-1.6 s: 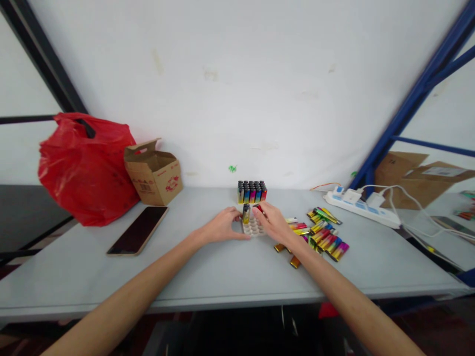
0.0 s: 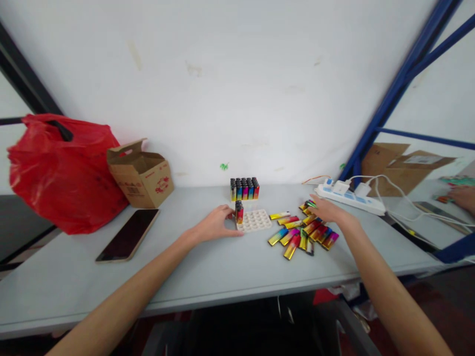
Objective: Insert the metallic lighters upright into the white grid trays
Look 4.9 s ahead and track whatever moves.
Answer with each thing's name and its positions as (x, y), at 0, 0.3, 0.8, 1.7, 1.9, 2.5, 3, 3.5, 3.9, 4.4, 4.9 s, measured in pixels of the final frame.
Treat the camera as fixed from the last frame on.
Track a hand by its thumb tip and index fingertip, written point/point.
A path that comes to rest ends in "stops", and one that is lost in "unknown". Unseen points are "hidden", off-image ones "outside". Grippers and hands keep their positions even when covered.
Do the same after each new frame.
green and gold lighter: (307, 205) (305, 204) (278, 183) (259, 201) (250, 215) (240, 216) stops
silver and gold lighter: (280, 215) (280, 215) (280, 215) hidden hidden hidden (279, 215) (275, 211) (269, 197) (263, 196) (258, 202)
right hand: (310, 205)/(309, 197) (305, 206)/(307, 206) (269, 185)/(272, 185) (250, 199)/(255, 208) (245, 209)/(251, 216) (239, 222)/(248, 223) (278, 213)/(277, 211) (277, 211)/(277, 211) (267, 197)/(267, 196) (260, 193)/(260, 203) (256, 199)/(264, 210)

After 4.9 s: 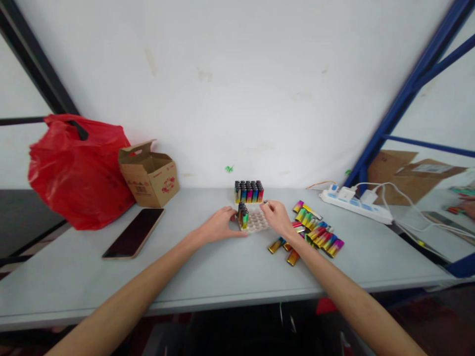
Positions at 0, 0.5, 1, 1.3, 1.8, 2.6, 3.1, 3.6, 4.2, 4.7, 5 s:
white grid tray: (255, 222) (252, 226) (250, 226) (256, 222) (256, 225) (255, 225) (256, 231) stops
silver and gold lighter: (263, 205) (255, 222) (245, 224) (241, 225) stops
purple and gold lighter: (298, 206) (298, 206) (298, 206) (298, 206) (292, 203) (277, 200) (268, 208) (261, 205) (250, 213) stops
right hand: (260, 203)/(268, 214) (250, 215)/(260, 224) (243, 225)/(250, 228) (269, 205)/(272, 208) (289, 205)/(288, 197) (271, 194)/(271, 200) (259, 202)/(268, 216) (255, 203)/(256, 212) (247, 217)/(251, 220) (297, 202)/(300, 198) (310, 210)/(308, 210)

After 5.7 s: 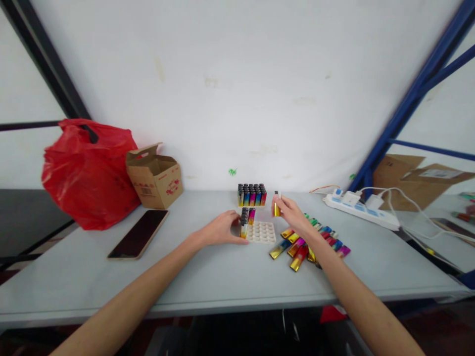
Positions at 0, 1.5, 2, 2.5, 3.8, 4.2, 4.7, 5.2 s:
silver and gold lighter: (276, 205) (252, 221) (251, 218) (251, 218) (251, 218) (251, 218) (251, 218) hidden
red and gold lighter: (289, 232) (289, 232) (289, 232) (285, 229) (271, 209) (269, 209) (254, 220) (251, 220)
right hand: (274, 196)/(273, 207) (250, 219)/(256, 224) (266, 214)/(266, 218) (287, 230)/(287, 230) (260, 203)/(270, 217) (261, 205)/(266, 216) (254, 216)/(258, 223) (256, 218)/(262, 223)

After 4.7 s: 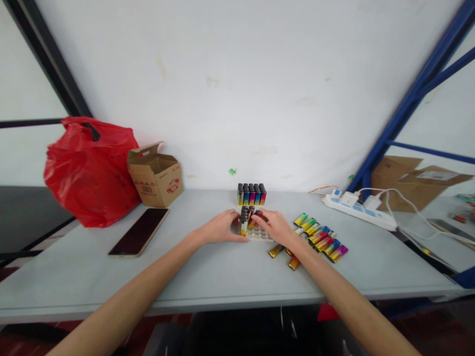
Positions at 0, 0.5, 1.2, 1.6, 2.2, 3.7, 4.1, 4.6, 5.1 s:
green and gold lighter: (301, 220) (301, 220) (288, 215) (273, 205) (270, 205) (253, 224) stops
silver and gold lighter: hidden hidden hidden hidden hidden hidden hidden (292, 230) (292, 187)
right hand: (253, 215)/(258, 223) (256, 217)/(261, 223) (283, 213)/(283, 205) (268, 205)/(267, 195) (263, 202)/(268, 215) (248, 226)/(254, 227) (263, 221)/(265, 225) (294, 232)/(293, 230) (294, 184)/(290, 186)

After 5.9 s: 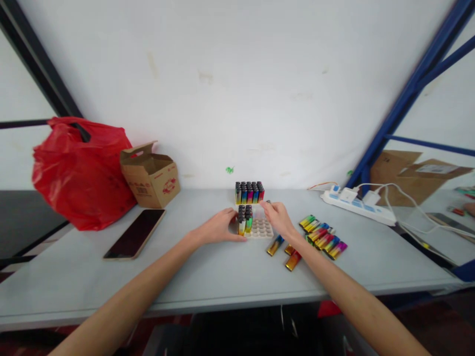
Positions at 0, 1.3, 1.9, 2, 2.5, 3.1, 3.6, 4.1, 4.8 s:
silver and gold lighter: (268, 205) (246, 228) stops
green and gold lighter: (307, 222) (307, 222) (300, 217) (296, 214) (286, 189) (268, 203) (264, 205) (253, 214) (253, 215)
right hand: (260, 200)/(272, 216) (256, 220)/(262, 230) (304, 220)/(301, 216) (301, 217)/(300, 214) (286, 183)/(282, 185) (257, 199)/(264, 211) (256, 201)/(259, 211) (249, 214)/(256, 220) (279, 242)/(273, 237)

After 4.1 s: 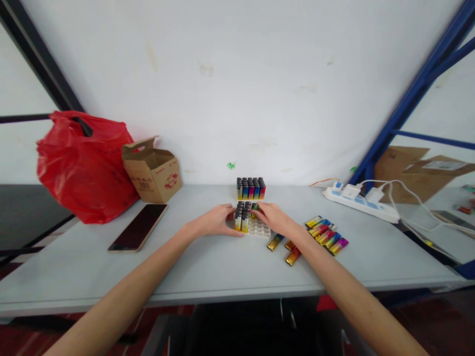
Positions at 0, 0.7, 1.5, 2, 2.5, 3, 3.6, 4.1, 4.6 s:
blue and gold lighter: (275, 241) (275, 238) (272, 200) (276, 198) (270, 198) (256, 213) stops
pile of metallic lighters: (319, 236) (319, 236) (319, 236) (319, 236) (319, 236) (319, 236) (319, 236) (312, 236) (298, 225)
right hand: (250, 210)/(257, 215) (279, 237)/(274, 233) (269, 195)/(264, 196) (266, 194)/(273, 208) (264, 197)/(265, 206) (253, 212)/(260, 217) (252, 214)/(257, 213) (298, 238)/(299, 222) (282, 224)/(283, 208)

